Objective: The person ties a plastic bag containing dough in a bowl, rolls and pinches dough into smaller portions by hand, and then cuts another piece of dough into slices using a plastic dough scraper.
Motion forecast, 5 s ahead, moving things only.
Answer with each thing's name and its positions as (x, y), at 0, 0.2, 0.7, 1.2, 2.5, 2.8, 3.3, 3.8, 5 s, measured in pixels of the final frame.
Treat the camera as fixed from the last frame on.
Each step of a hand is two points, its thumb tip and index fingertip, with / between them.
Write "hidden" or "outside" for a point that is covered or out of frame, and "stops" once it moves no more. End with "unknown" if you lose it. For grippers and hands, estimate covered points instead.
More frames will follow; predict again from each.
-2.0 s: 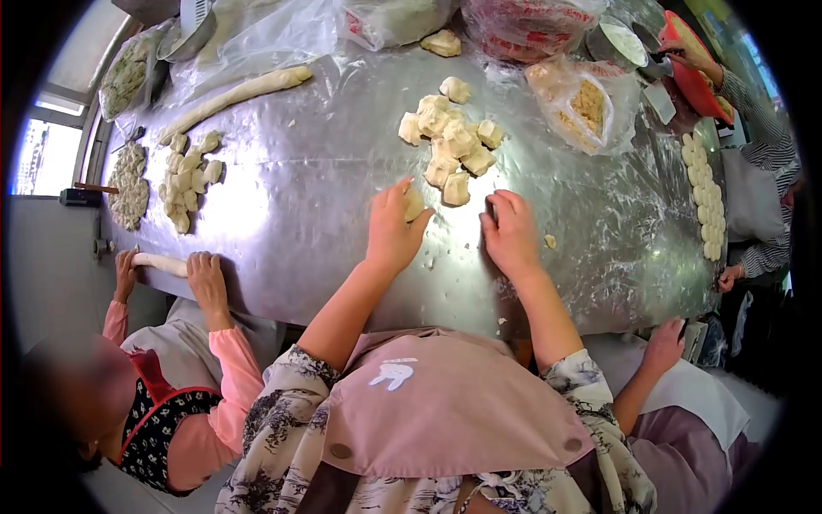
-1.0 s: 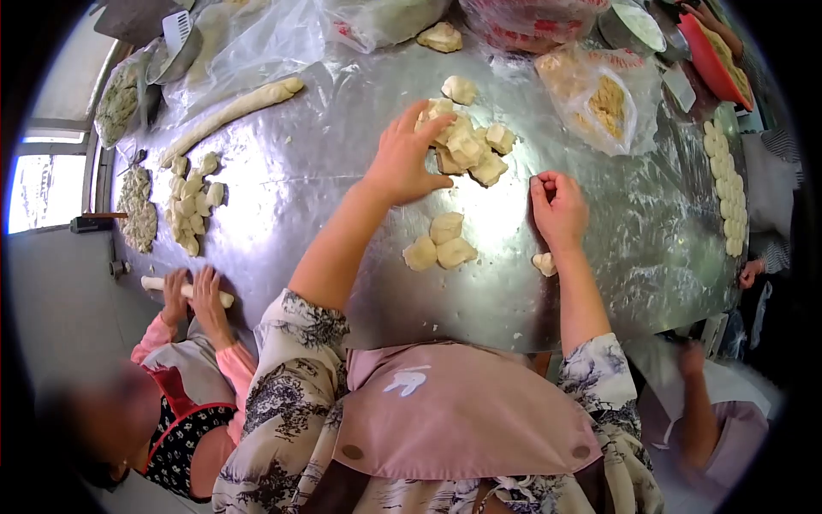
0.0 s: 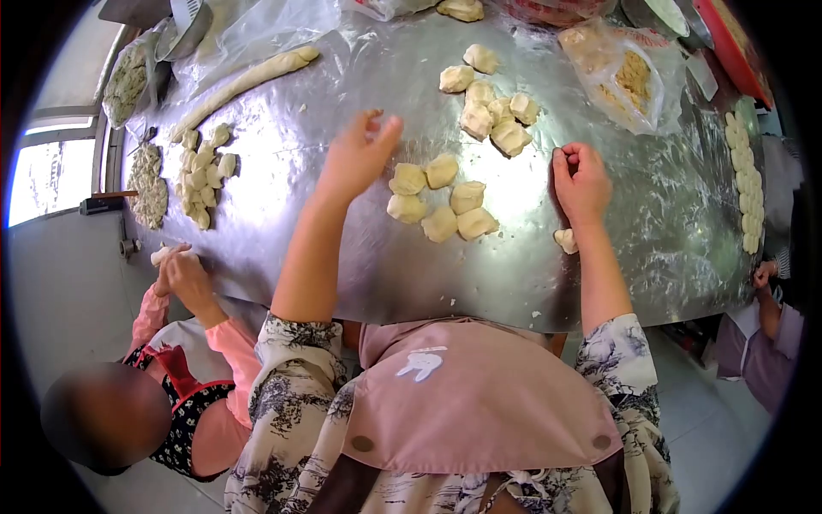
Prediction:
bunch of pale dough pieces: (461, 215) (461, 215) (461, 215) (461, 215) (452, 229) (455, 228) hidden hidden hidden
bunch of pale dough pieces: (417, 185) (417, 185) (417, 185) (417, 185) (384, 196) (354, 205) hidden hidden hidden
bunch of pale dough pieces: (503, 125) (503, 125) (508, 127) (509, 143) (477, 184) (452, 186) hidden hidden hidden
left hand: (400, 120)/(378, 114) (418, 78)/(430, 89) (499, 155)/(482, 96) (497, 158)/(483, 115) (425, 264)/(415, 172) (435, 253)/(422, 182) (215, 254)/(180, 254) (398, 201)/(371, 168) (401, 185)/(371, 157)
right hand: (558, 152)/(566, 152) (559, 152)/(566, 152) (544, 148)/(547, 105) (529, 156)/(532, 113) (506, 239)/(505, 156) (467, 266)/(456, 172) (280, 236)/(252, 185) (496, 184)/(503, 162) (483, 116)/(470, 44)

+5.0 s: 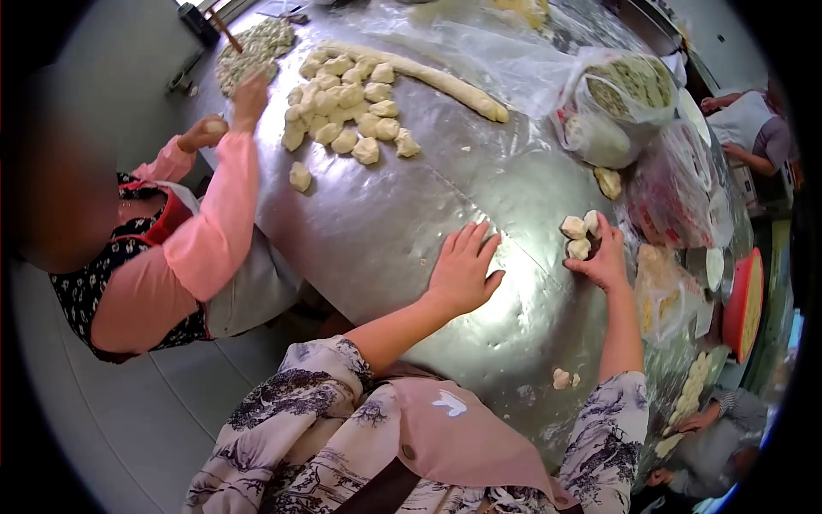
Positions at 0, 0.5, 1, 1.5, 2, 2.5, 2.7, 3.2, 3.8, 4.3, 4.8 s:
left hand: (499, 273)/(496, 237) (470, 297)/(466, 264) (474, 297)/(475, 267) (494, 278)/(496, 242) (602, 132)/(578, 110) (616, 209)/(616, 200) (609, 230)/(616, 207) (560, 268)/(575, 237) (547, 282)/(561, 251) stops
right hand: (570, 265)/(600, 214) (462, 173)/(486, 121) (579, 378)/(598, 371) (573, 368)/(588, 364) (570, 365)/(584, 362) (572, 364)/(585, 361) (571, 362)/(583, 361) (574, 365)/(588, 364) (673, 348)/(678, 354) (701, 309)/(704, 337) (699, 314)/(704, 340)

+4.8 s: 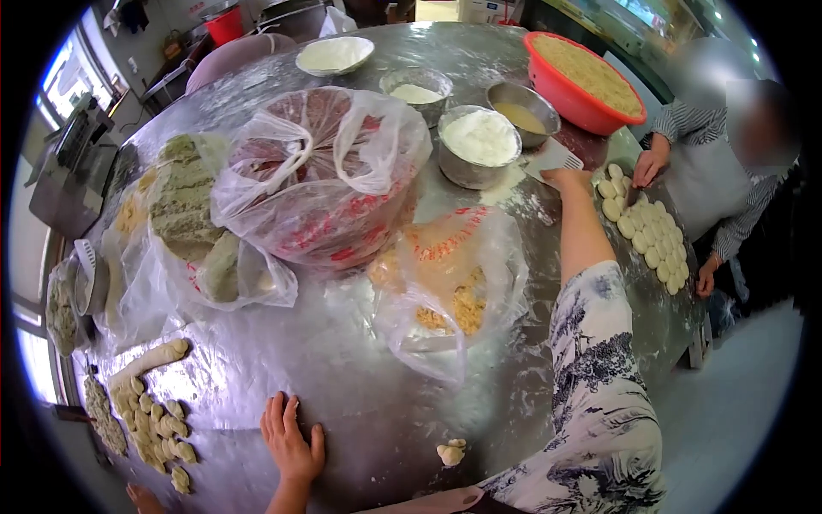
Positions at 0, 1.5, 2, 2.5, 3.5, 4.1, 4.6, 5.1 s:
white plastic dough scraper: (555, 159) (457, 410) (456, 411) (454, 412) (453, 412) (446, 418) stops
greenish dough lump: (221, 266) (221, 264) (228, 257) (230, 255) (242, 279) (250, 283) (240, 289) (221, 322)
left hand: (315, 430)/(292, 402) (225, 293)/(190, 272) (235, 286)/(198, 263) (231, 286)/(208, 254) (239, 274)/(210, 248) (243, 291)/(228, 261) (258, 326)/(218, 295) (245, 352)/(203, 338)
right hand: (546, 174)/(584, 177) (463, 434)/(462, 431) (462, 435)/(463, 431) (457, 437)/(462, 430) (454, 439)/(461, 429) (447, 443)/(453, 434) stops

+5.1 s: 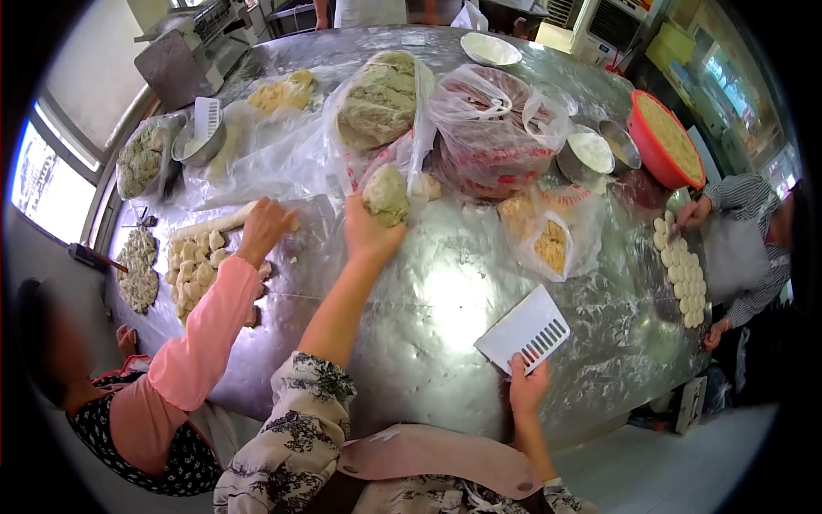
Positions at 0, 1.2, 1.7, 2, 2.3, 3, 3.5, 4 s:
white plastic dough scraper: (523, 333) (581, 358) stops
greenish dough lump: (385, 194) (426, 366) (424, 363) (425, 365) (420, 367) (416, 366) (423, 362) (430, 354)
small dough scrap: (512, 364) (512, 364) (493, 341) (478, 273) (559, 304) stops
left hand: (404, 220)/(365, 199) (435, 387)/(434, 322) (422, 399)/(409, 348) (420, 395)/(411, 347) (421, 389)/(411, 347) stops
right hand: (517, 358)/(524, 351) (592, 379)/(610, 373) (490, 347)/(498, 336) (481, 287)/(485, 272) (558, 227)/(557, 218) (575, 150)/(583, 151) (586, 132)/(579, 142) (439, 289)/(443, 272)

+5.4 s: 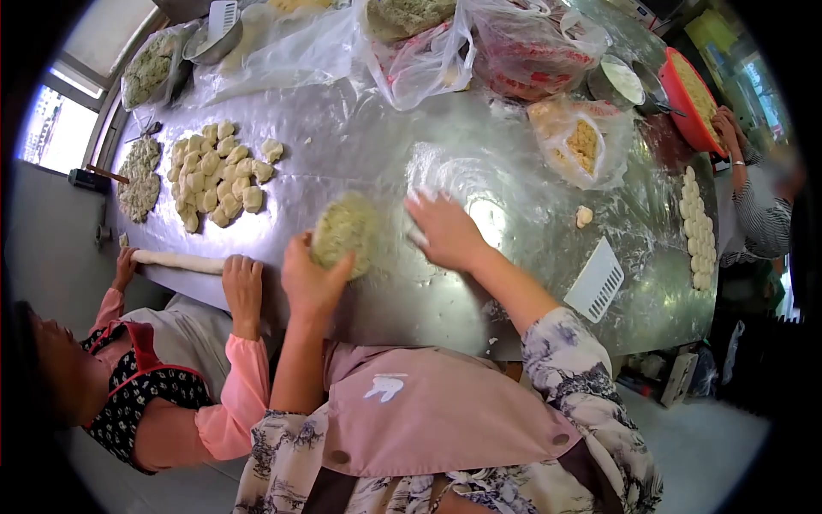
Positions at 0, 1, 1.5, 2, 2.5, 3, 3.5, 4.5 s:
white plastic dough scraper: (595, 280) (595, 280) (595, 280) (595, 280) (595, 280) (600, 271) (574, 259) (510, 227)
greenish dough lump: (344, 235) (320, 216) (370, 202) (472, 217) (469, 217) (469, 217) (465, 214) (449, 221)
left hand: (346, 254)/(310, 238) (318, 224)/(294, 215) (370, 218)/(342, 187) (455, 210)/(429, 151) (393, 245)/(387, 220) (484, 226)/(462, 166) (480, 241)/(457, 192) (460, 239)/(424, 212)
right hand: (411, 235)/(408, 200) (391, 198)/(410, 164) (487, 241)/(499, 213) (531, 239)/(531, 225) (528, 248)/(533, 238) (571, 275)/(614, 277) (561, 269)/(614, 254) (523, 256)/(530, 242)

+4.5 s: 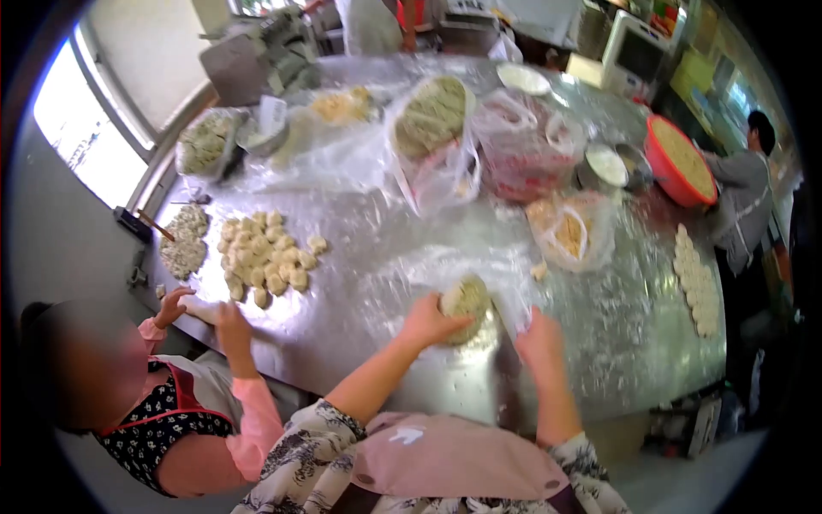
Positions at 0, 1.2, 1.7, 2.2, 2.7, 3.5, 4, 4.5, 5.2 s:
white plastic dough scraper: (511, 308) (486, 271) (494, 270) (480, 267) (473, 260) (490, 266) (467, 258) (463, 255) (451, 259)
left hand: (470, 320)/(441, 301) (463, 314)/(455, 283) stops
right hand: (523, 331)/(529, 320) (498, 283)/(502, 273) (502, 282)/(510, 273) (492, 285)/(499, 271) (486, 277)/(491, 269) (501, 278)/(514, 272) (485, 281)/(488, 271) (478, 274)/(483, 264) (466, 278)/(470, 269)

